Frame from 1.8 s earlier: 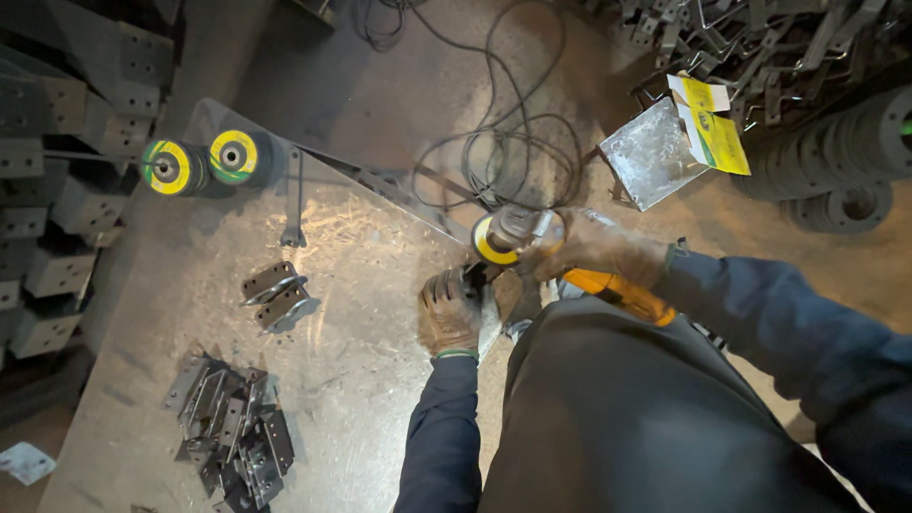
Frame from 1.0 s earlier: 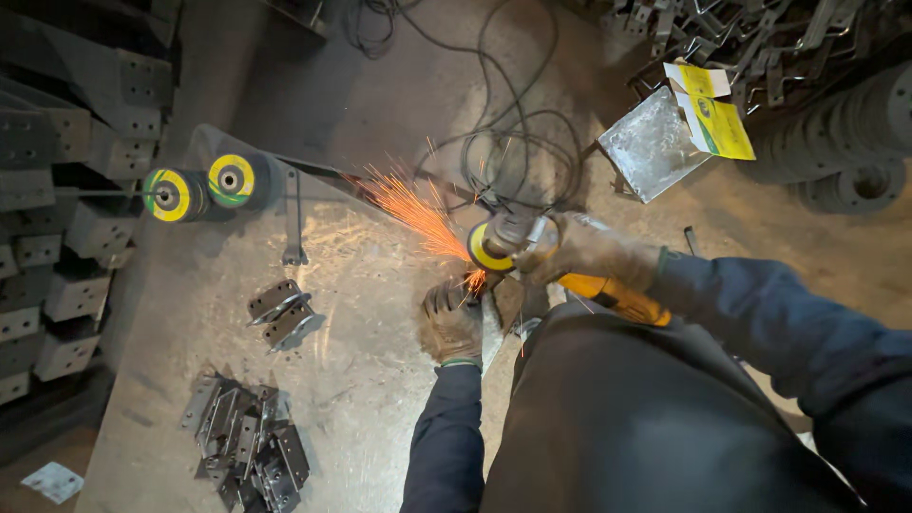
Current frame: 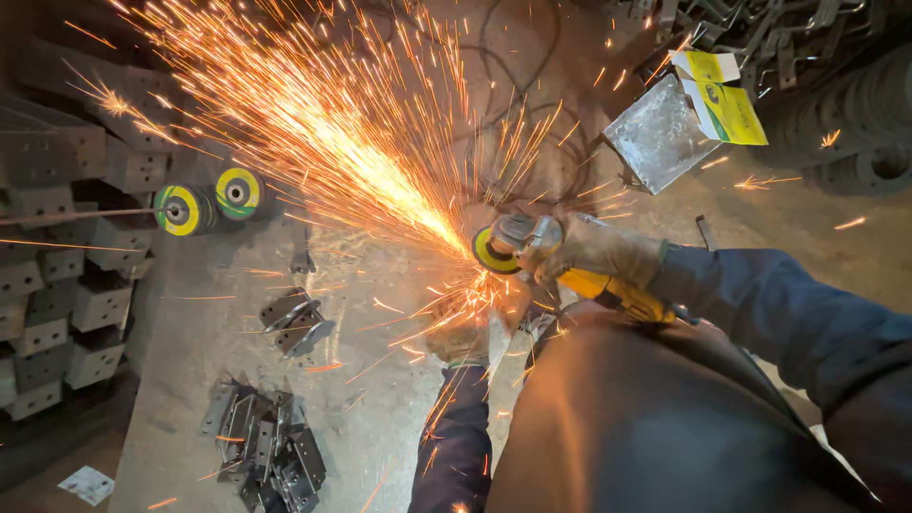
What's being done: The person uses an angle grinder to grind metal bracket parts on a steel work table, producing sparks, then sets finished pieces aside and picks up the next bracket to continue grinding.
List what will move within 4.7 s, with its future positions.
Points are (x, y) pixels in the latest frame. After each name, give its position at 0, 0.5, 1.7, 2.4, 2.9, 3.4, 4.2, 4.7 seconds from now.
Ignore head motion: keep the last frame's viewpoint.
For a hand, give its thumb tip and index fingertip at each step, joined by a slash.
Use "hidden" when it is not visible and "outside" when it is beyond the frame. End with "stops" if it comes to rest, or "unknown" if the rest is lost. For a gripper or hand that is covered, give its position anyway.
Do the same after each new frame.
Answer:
orange angle grinder with yellow disc: (561, 265) (562, 265) (563, 266) (558, 262) (560, 263) (548, 257) (574, 222) (555, 235)
dark steel bracket with holes: (480, 288) (479, 288) (477, 286) (476, 282) (478, 284) (476, 289) (490, 272) (491, 271)
left hand: (478, 293)/(462, 282) (477, 291)/(459, 282) (471, 286)/(456, 283) (478, 289)/(454, 281) (471, 285)/(454, 279) (481, 286)/(461, 271) (497, 287)/(471, 272) (497, 281)/(475, 267)
right hand: (535, 271)/(515, 249) (535, 274)/(512, 253) (541, 275)/(534, 278) (538, 277)/(546, 264) (539, 271)/(531, 257) (528, 284)/(517, 231) (557, 256)/(535, 196) (544, 271)/(526, 203)

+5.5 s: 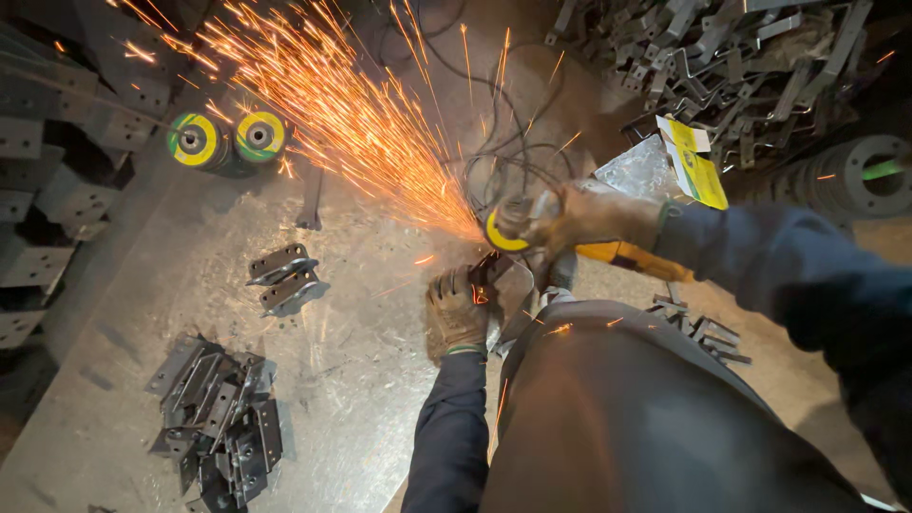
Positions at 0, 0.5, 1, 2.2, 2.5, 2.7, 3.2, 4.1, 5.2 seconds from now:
orange angle grinder with yellow disc: (573, 234) (553, 242) (561, 260) (558, 263) (554, 263) (558, 263) (562, 256) (559, 261) (552, 264)
left hand: (477, 281)/(466, 265) (478, 288)/(462, 269) (478, 287)/(461, 272) (474, 294)/(458, 276) stops
right hand: (534, 245)/(552, 195) (529, 252)/(534, 223) (560, 253)/(543, 259) (541, 266)/(540, 252) (529, 270)/(521, 219) (536, 269)/(519, 227) (540, 256)/(514, 235) (535, 266)/(523, 238) (533, 258)/(533, 242)

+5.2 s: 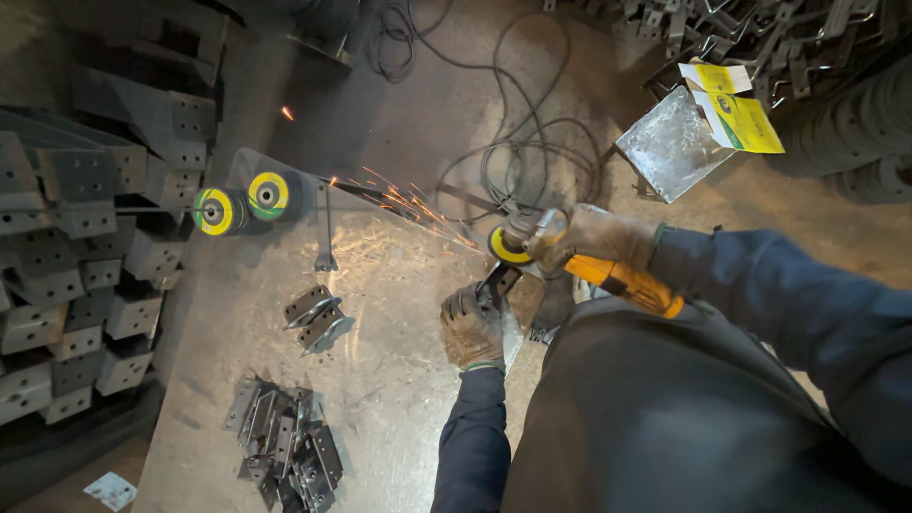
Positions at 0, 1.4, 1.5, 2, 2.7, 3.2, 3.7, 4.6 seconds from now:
orange angle grinder with yellow disc: (571, 258) (568, 260) (568, 261) (598, 246) (597, 232) (533, 239) (541, 249) (563, 193)
dark steel bracket with holes: (499, 282) (497, 282) (498, 283) (494, 279) (469, 280) stops
left hand: (489, 291)/(477, 285) (490, 293)/(475, 287) (490, 292)/(475, 287) (476, 286)/(468, 279) (499, 325)/(496, 321) (604, 294)/(589, 258) (608, 313)/(587, 268) (629, 263)/(580, 213)
right hand: (550, 256)/(549, 238) (541, 257)/(532, 253) (548, 264)/(542, 259) (576, 253)/(563, 241) (574, 250)/(553, 219) (519, 268)/(501, 257) (557, 302)/(560, 229) (555, 216)/(540, 185)

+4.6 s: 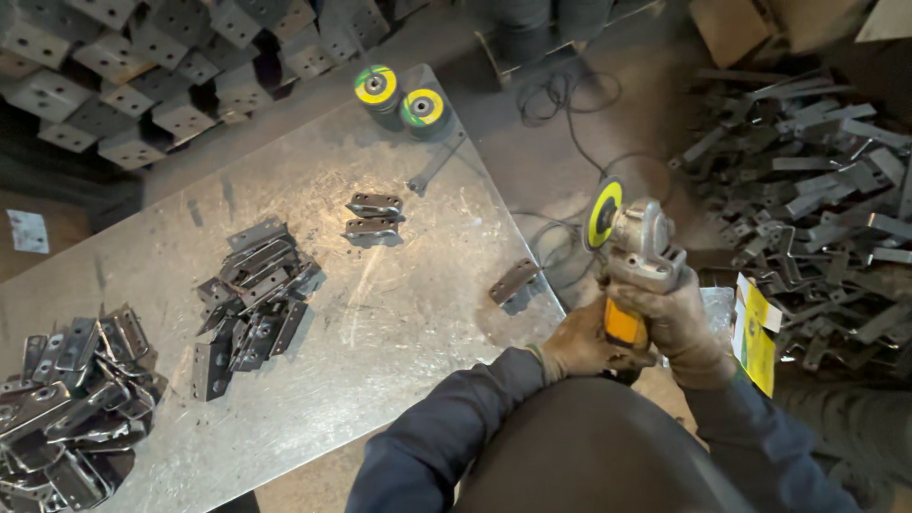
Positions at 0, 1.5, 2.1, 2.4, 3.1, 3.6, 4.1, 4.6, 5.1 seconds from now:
orange angle grinder with yellow disc: (634, 275) (631, 320) (641, 324) (636, 324) (635, 317) (642, 318) (643, 321) (631, 315) (629, 314)
dark steel bracket with holes: (513, 281) (534, 320) (540, 318) (537, 324) (538, 323) (541, 315) (541, 315) (536, 321) (535, 322)
left hand: (646, 362)/(629, 302) (524, 345)/(532, 316) (528, 342)/(531, 314) (527, 343)/(533, 312) (530, 351)/(531, 323) (532, 336)/(533, 309) (527, 342)/(530, 310) (526, 349)/(529, 313) (531, 342)/(531, 314)
right hand: (618, 285)/(620, 257) (603, 344)/(607, 292) (619, 353)/(635, 300) (611, 351)/(618, 295) (611, 344)/(611, 290) (610, 337)/(602, 286) (617, 340)/(609, 301) (602, 337)/(604, 286) (607, 342)/(603, 288)

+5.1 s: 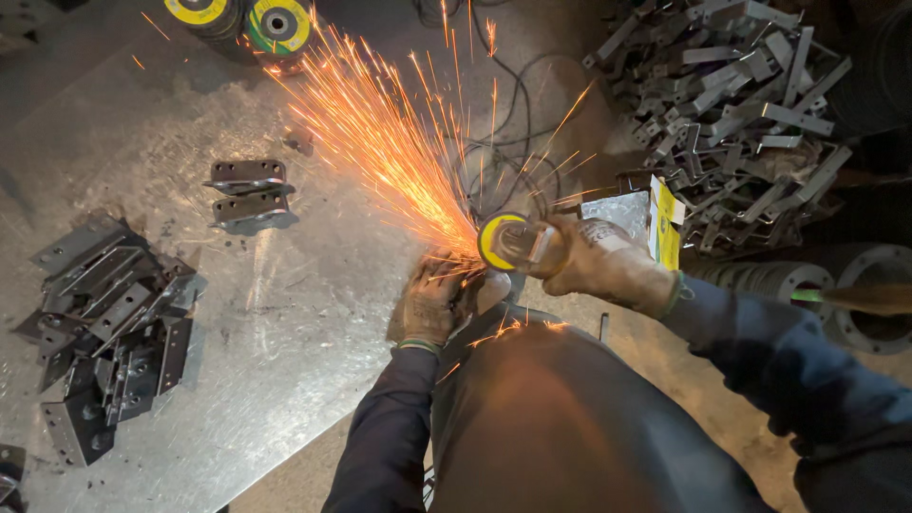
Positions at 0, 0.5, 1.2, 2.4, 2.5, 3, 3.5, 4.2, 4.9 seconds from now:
left hand: (468, 292)/(464, 263) (468, 287)/(463, 262) (465, 288)/(463, 259) (464, 285)/(461, 256) (464, 287)/(459, 257) (462, 285)/(457, 259) (454, 293)/(452, 265) (461, 293)/(454, 262) (449, 293)/(449, 265)
right hand: (549, 293)/(538, 232) (554, 290)/(551, 231) (552, 292)/(545, 241) (547, 282)/(546, 229) (543, 286)/(547, 225) (549, 282)/(552, 226) (538, 286)/(530, 230) (535, 289)/(520, 253) (539, 286)/(535, 239)

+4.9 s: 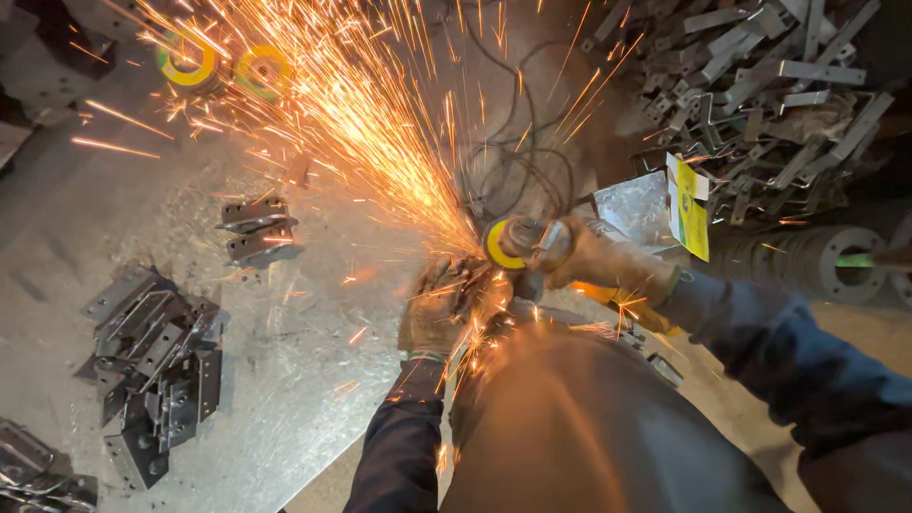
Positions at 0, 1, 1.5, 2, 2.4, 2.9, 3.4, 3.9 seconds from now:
orange angle grinder with yellow disc: (573, 264) (568, 266) (573, 262) (561, 261) (549, 267) (564, 261) (570, 270) (561, 274)
right hand: (548, 285)/(541, 238) (547, 296)/(537, 244) (551, 282)/(553, 219) (539, 286)/(543, 220) (539, 299)/(527, 237) (547, 289)/(547, 240) (538, 283)/(523, 256) (534, 292)/(520, 255)

